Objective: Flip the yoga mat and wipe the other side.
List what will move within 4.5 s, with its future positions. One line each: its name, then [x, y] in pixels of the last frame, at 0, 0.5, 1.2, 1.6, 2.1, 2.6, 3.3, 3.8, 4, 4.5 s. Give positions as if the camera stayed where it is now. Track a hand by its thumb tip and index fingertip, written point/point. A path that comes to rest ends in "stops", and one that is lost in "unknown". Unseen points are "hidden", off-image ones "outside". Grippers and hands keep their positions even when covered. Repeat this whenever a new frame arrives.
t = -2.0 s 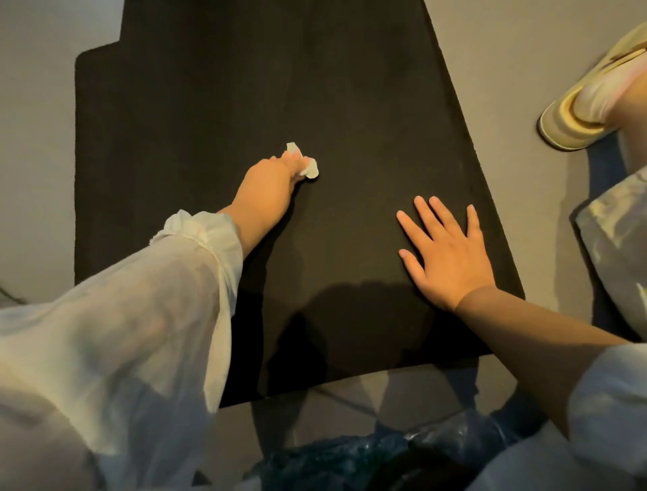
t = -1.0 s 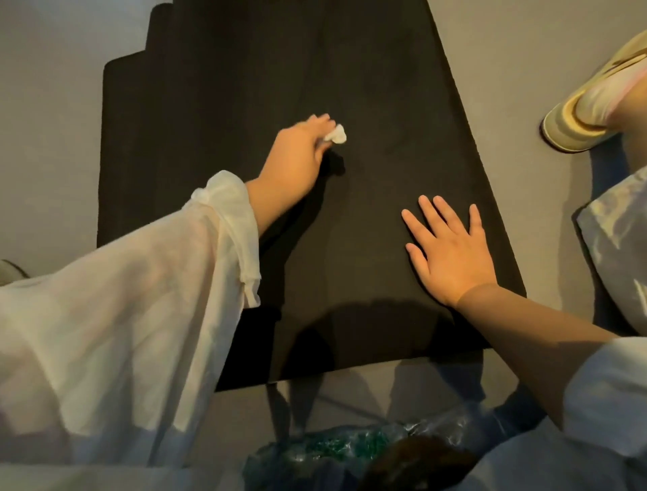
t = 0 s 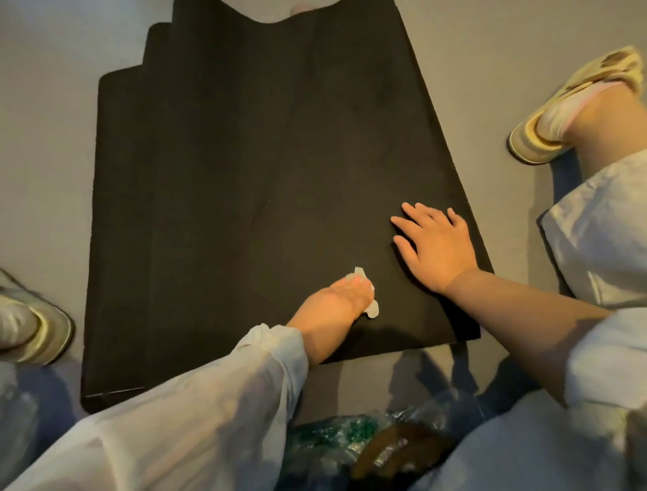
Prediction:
crumpled white wipe: [367, 296] [355, 231] [364, 165] [390, 276] [377, 263] [381, 126] [396, 322] [392, 140] [396, 143] [426, 308]
left hand: [374, 296]/[374, 277] [345, 228]/[363, 220] [347, 167]/[360, 157] [375, 276]/[390, 261] [365, 249]/[348, 224] [322, 250]/[322, 227] stops
right hand: [395, 234]/[392, 215] [412, 246]/[412, 214] [417, 247]/[412, 217] [413, 244]/[412, 212] [382, 262]/[369, 238] [394, 128]/[383, 112] [412, 346]/[394, 343] [396, 138]/[394, 136] [403, 137]/[396, 135] [428, 312]/[402, 302]

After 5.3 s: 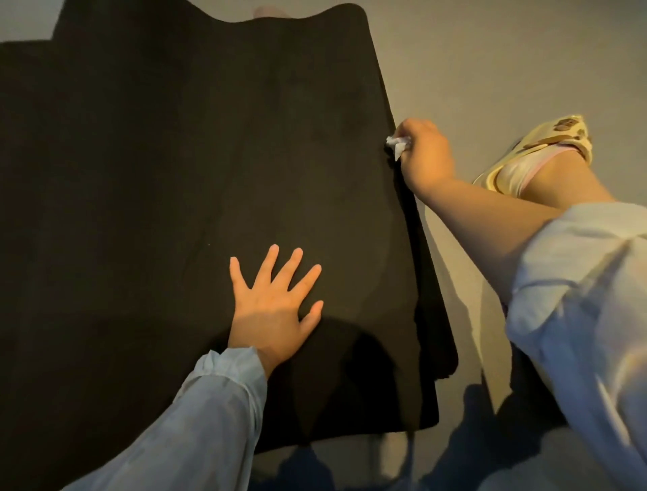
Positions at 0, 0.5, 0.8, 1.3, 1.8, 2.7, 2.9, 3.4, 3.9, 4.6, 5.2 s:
black yoga mat: [197, 223] [197, 223] [197, 223] [192, 242] [186, 246] [178, 244] [158, 261] [134, 221] stops
crumpled white wipe: [398, 146] [410, 258] [423, 343] [428, 327] [405, 328] [241, 244] [144, 229] outside [20, 226] [3, 216] [2, 308]
left hand: [318, 300]/[312, 270] [320, 297]/[316, 258] [318, 294]/[318, 256] [378, 302]/[342, 263] [342, 262]/[343, 286] [36, 269]/[35, 250] outside outside outside outside [6, 297]/[7, 262]
right hand: [406, 144]/[395, 140] [412, 257]/[401, 262] [418, 343]/[411, 347] [417, 317]/[415, 325] [393, 323]/[390, 326] [239, 234]/[231, 247] [147, 222]/[129, 235] outside [30, 211]/[13, 225] [10, 204]/outside [32, 262]/[5, 260]

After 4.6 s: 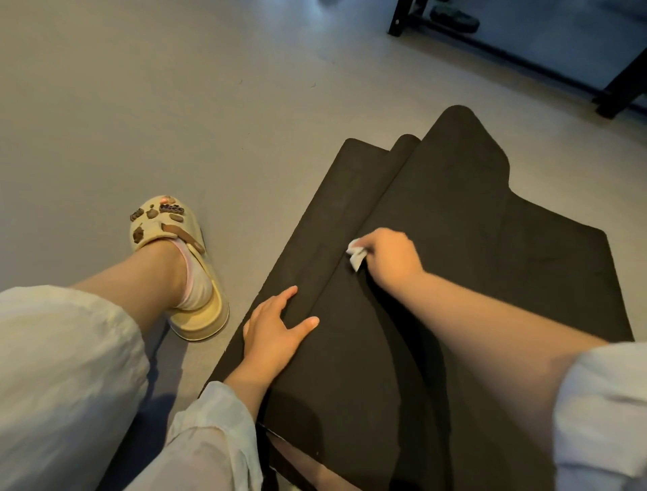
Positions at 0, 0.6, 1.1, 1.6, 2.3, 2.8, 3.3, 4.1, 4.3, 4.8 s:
crumpled white wipe: [356, 253] [356, 319] [392, 204] [341, 250] [377, 256] [319, 286] [354, 262] [283, 339] [333, 243] [395, 252]
left hand: [314, 311]/[292, 278] [368, 316]/[372, 292] [376, 207]/[393, 182] [344, 264]/[341, 255] [375, 264]/[363, 267] [306, 278]/[317, 280] [343, 261]/[344, 271] [269, 331]/[288, 335] [318, 236]/[333, 235] [385, 257]/[388, 252]
right hand: [369, 251]/[350, 246] [389, 302]/[378, 292] [388, 326]/[393, 291] stops

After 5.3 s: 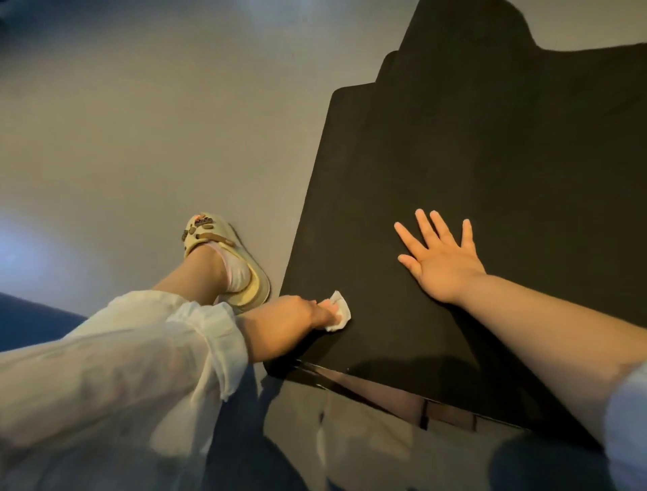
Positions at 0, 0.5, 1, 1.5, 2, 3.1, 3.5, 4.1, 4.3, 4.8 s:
crumpled white wipe: [338, 312] [373, 241] [369, 422] [403, 282] [400, 343] [411, 230] [443, 253] [459, 168] [455, 235] [495, 146]
left hand: [318, 325]/[341, 305] [370, 247]/[379, 238] [349, 393]/[369, 382] [387, 288]/[408, 270] [389, 346]/[413, 335] [426, 254]/[413, 235] [432, 251]/[448, 240] [452, 178]/[456, 173] [458, 256]/[451, 251] [480, 150]/[496, 137]
right hand: [400, 251]/[398, 219] [400, 249]/[397, 218] [400, 250]/[398, 218] [400, 251]/[397, 219] [470, 238]/[460, 218] [490, 269]/[489, 238] stops

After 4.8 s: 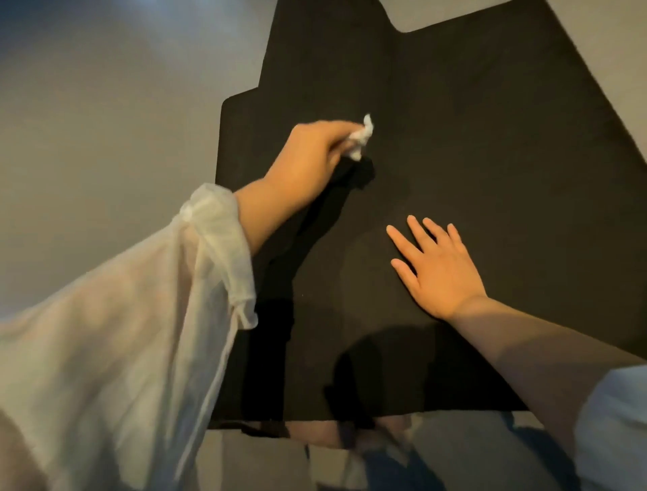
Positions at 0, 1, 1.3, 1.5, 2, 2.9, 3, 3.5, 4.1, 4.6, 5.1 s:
crumpled white wipe: [360, 138] [315, 352] [316, 355] [358, 264] [445, 200] [370, 256] [373, 297] [399, 182] [388, 233] [390, 298] [374, 169]
left hand: [346, 145]/[360, 128] [305, 368]/[330, 346] [310, 349]/[322, 338] [354, 262]/[354, 258] [335, 249]/[325, 219] [325, 248]/[325, 220] stops
right hand: [395, 258]/[392, 224] [396, 257]/[393, 223] [381, 257]/[380, 231] [346, 276]/[339, 246] [438, 203]/[438, 184] [381, 274]/[359, 267] [371, 320]/[365, 329] [406, 190]/[390, 187] [398, 236]/[393, 237] [404, 303]/[387, 304] [385, 170]/[380, 170]

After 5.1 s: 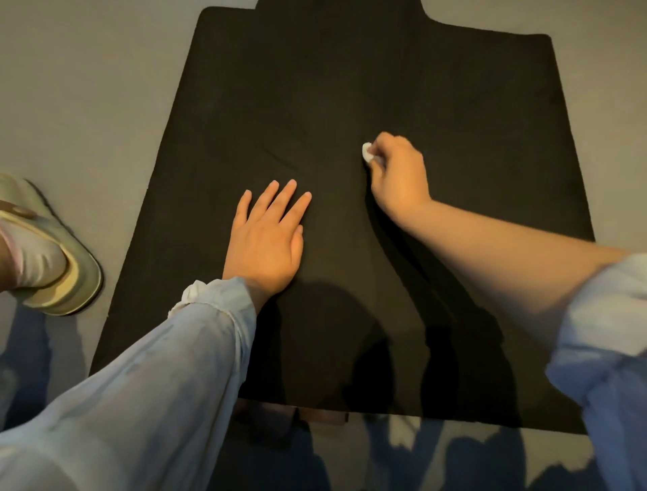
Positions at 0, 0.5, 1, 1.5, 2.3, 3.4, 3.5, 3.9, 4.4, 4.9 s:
crumpled white wipe: [369, 153] [331, 388] [425, 168] [376, 224] [438, 148] [413, 344] [428, 315] [398, 272] [363, 438] [405, 182]
left hand: [295, 224]/[303, 191] [311, 221]/[306, 179] [355, 246]/[344, 199] [347, 238]/[345, 197] [346, 239]/[344, 198] [339, 418]/[380, 344] [330, 405]/[375, 347] [341, 365]/[357, 309] [338, 337]/[361, 270] [362, 256]/[360, 223]
right hand: [381, 157]/[374, 156] [353, 409]/[338, 402] [439, 170]/[432, 165] [384, 226]/[377, 222] [449, 147]/[443, 143] [426, 349]/[411, 342] [437, 320]/[423, 313] [406, 274]/[393, 262] [391, 458]/[367, 449] [408, 182]/[403, 170]

